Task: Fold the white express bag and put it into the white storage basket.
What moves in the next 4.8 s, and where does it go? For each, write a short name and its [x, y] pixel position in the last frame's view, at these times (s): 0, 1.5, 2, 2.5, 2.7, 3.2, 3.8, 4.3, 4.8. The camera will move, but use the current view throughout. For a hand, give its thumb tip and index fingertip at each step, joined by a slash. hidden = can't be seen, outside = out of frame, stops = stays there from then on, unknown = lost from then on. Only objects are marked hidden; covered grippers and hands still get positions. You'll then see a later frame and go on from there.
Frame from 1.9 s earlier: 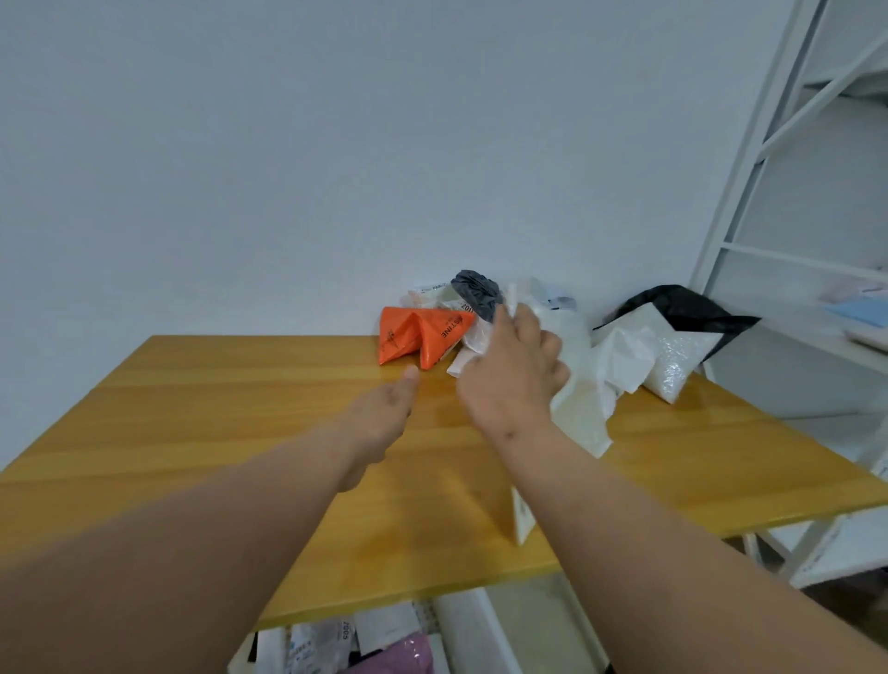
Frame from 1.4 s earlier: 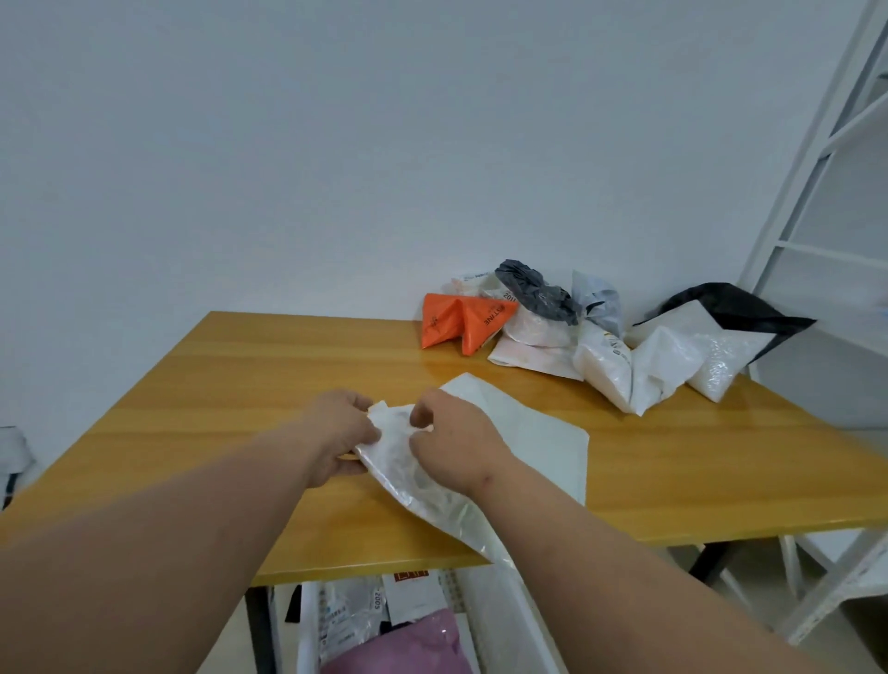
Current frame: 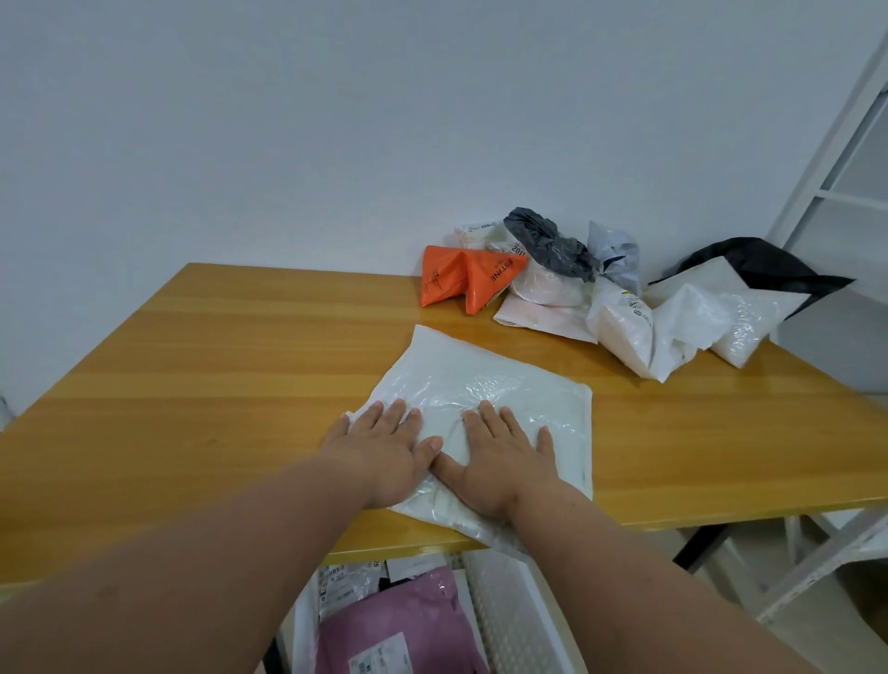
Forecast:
large white bubble mailer: [475, 428] [455, 439] [430, 441] stops
left hand: [433, 436]/[417, 404] [446, 422]/[435, 388] [424, 423]/[411, 388] [421, 439]/[413, 401] [419, 439]/[413, 402] [419, 409]/[408, 376] [417, 399]/[406, 383] [417, 398]/[405, 364] [417, 398]/[409, 366]
right hand: [430, 445]/[467, 403] [451, 425]/[468, 389] [438, 446]/[474, 404] [434, 458]/[465, 412] [434, 458]/[464, 413] [447, 417]/[468, 403] [432, 404]/[454, 380] [432, 405]/[448, 372] [431, 404]/[447, 375]

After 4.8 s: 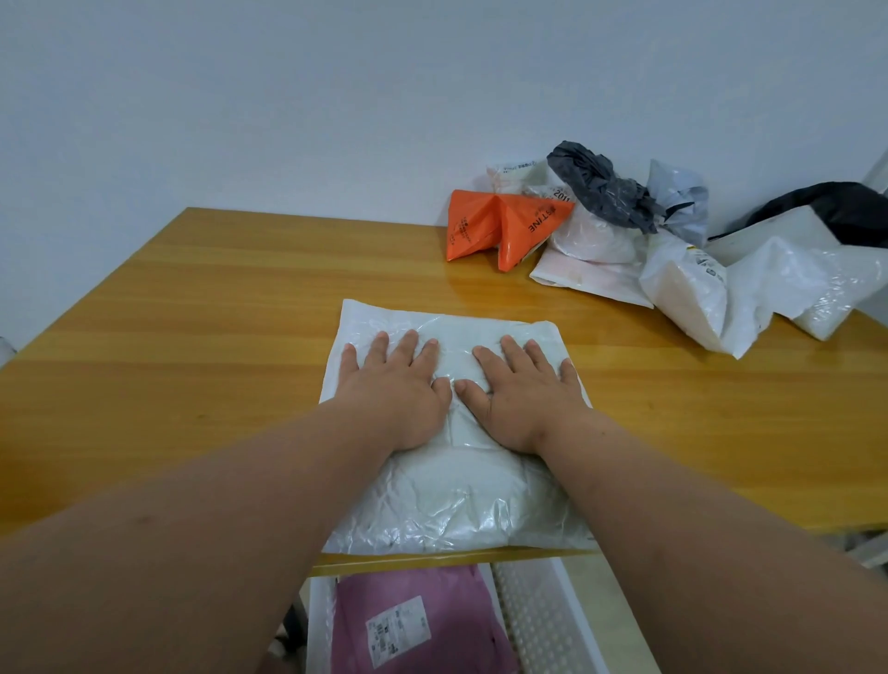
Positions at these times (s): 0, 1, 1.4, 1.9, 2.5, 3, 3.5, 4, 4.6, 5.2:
large white bubble mailer: [452, 421] [455, 431] [455, 428] [455, 427] [456, 428] [481, 458] [450, 454] [456, 446] [448, 444] [449, 450]
left hand: [442, 370]/[432, 332] [455, 477]/[436, 420] [444, 481]/[431, 415] [442, 479]/[430, 414] [443, 481]/[429, 417] [358, 430]/[392, 383] [449, 442]/[422, 380] [448, 448]/[425, 380] [423, 374]/[404, 375] [422, 379]/[420, 341]
right hand: [459, 378]/[477, 342] [469, 488]/[499, 429] [464, 488]/[486, 423] [465, 489]/[482, 425] [462, 486]/[481, 426] [469, 466]/[480, 441] [455, 491]/[472, 408] [447, 488]/[472, 412] [465, 406]/[483, 388] [462, 409]/[476, 361]

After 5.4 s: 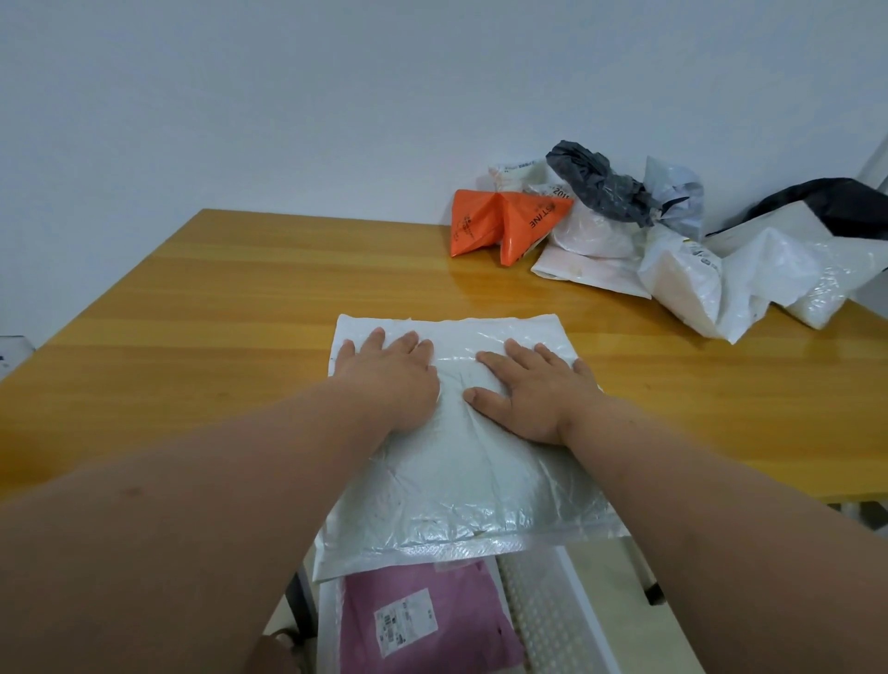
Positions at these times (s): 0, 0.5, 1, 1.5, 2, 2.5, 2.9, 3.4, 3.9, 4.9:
large white bubble mailer: [455, 431] [457, 432] [456, 436] [456, 437] [455, 432] [461, 427] [440, 403] stops
left hand: [428, 362]/[425, 335] [444, 350]/[430, 331] [444, 353]/[434, 325] [444, 352]/[436, 325] [449, 374]/[431, 350] [459, 417]/[439, 371] [431, 392]/[418, 350] [429, 389]/[418, 347] [426, 397]/[405, 360] [435, 423]/[409, 366]
right hand: [467, 388]/[478, 350] [461, 365]/[480, 337] [459, 367]/[479, 336] [462, 365]/[479, 333] [472, 375]/[494, 337] [465, 441]/[501, 381] [436, 414]/[472, 361] [437, 415]/[472, 360] [454, 407]/[483, 373] [442, 437]/[482, 381]

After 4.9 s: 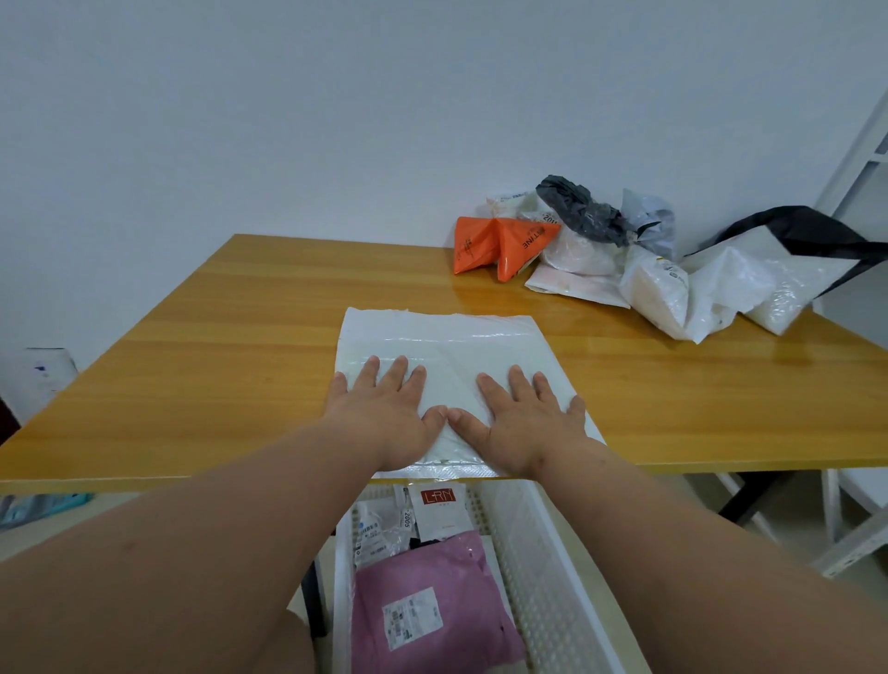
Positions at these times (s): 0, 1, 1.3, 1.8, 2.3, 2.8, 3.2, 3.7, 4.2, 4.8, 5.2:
large white bubble mailer: [447, 389] [443, 404] [445, 410] [449, 420] [445, 417] [444, 415] [438, 418] [445, 425] stops
left hand: [443, 400]/[421, 358] [442, 424]/[416, 373] [441, 425]/[416, 381] [423, 418]/[397, 366] [427, 392]/[405, 361] [429, 392]/[406, 347] [417, 347]/[403, 352] [414, 355]/[410, 329] [416, 357]/[416, 334] [415, 354]/[412, 329] [417, 347]/[404, 336]
right hand: [450, 409]/[482, 370] [451, 433]/[483, 386] [471, 426]/[488, 393] [476, 399]/[496, 390] [468, 405]/[489, 365] [456, 381]/[490, 361] [452, 373]/[478, 357] [451, 361]/[474, 337] [446, 368]/[467, 343] [450, 364]/[471, 341] [480, 377]/[501, 359]

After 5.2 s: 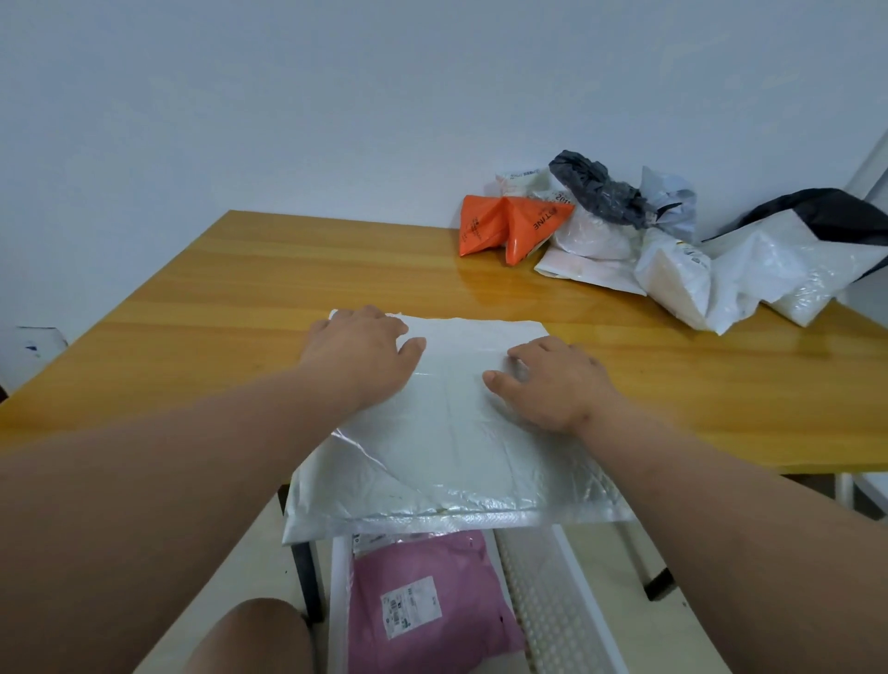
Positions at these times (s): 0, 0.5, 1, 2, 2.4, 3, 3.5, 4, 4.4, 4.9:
large white bubble mailer: [447, 417] [442, 399] [437, 380] [440, 387] [452, 418] [488, 471] [496, 619] [455, 631] [454, 610] [445, 581]
left hand: [419, 334]/[406, 322] [444, 403]/[416, 355] [433, 378]/[407, 331] [361, 377]/[321, 356] [371, 429]/[333, 414] [369, 499]/[360, 485] outside/[299, 672] [344, 666]/[348, 606] [368, 627]/[367, 571] [401, 605]/[379, 585]
right hand: [487, 368]/[510, 348] [445, 417]/[484, 368] [442, 397]/[473, 349] [530, 399]/[559, 395] [562, 444]/[601, 422] [631, 560]/[645, 513] outside [578, 636]/[586, 651] [541, 593]/[544, 607] [527, 569]/[531, 573]

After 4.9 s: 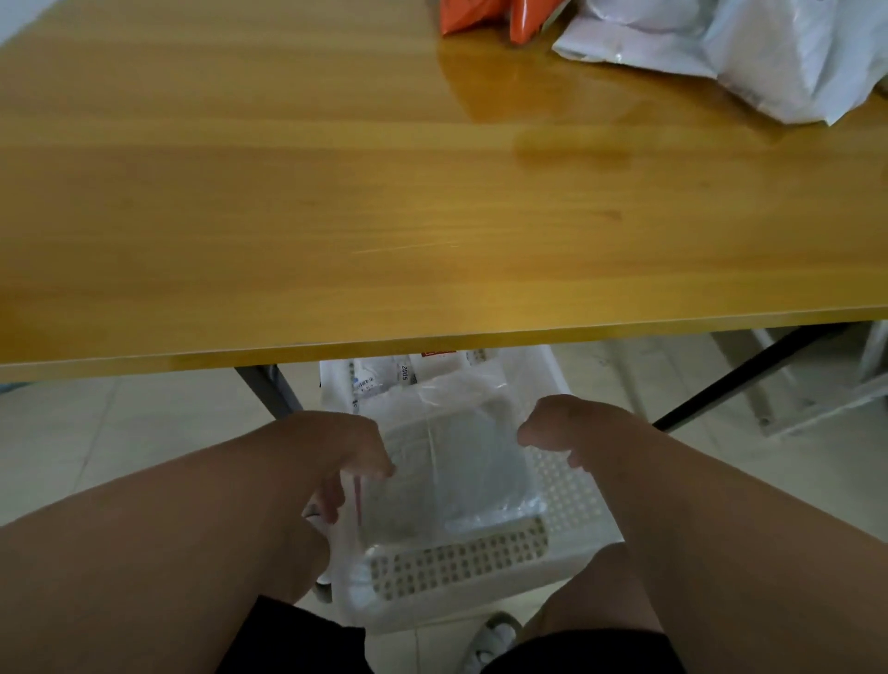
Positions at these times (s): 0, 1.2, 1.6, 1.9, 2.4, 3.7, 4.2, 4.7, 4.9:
small white express bag: [770, 56] [770, 56] [770, 56] [770, 56] [775, 6] [486, 173] [450, 219] [448, 228] [447, 229]
left hand: [390, 476]/[368, 455] [518, 381]/[485, 381] [547, 134]/[518, 120] [587, 108]/[564, 76] [568, 107]/[556, 83] [444, 70]/[430, 9] [448, 149]/[437, 103] [444, 168]/[429, 122] [446, 173]/[430, 127]
right hand: [530, 435]/[534, 437] [574, 349]/[577, 360] [641, 161]/[617, 180] [740, 106]/[708, 76] [760, 84]/[770, 7] [603, 122]/[584, 82] [489, 131]/[499, 108] [486, 168]/[504, 132] [485, 174]/[503, 139]

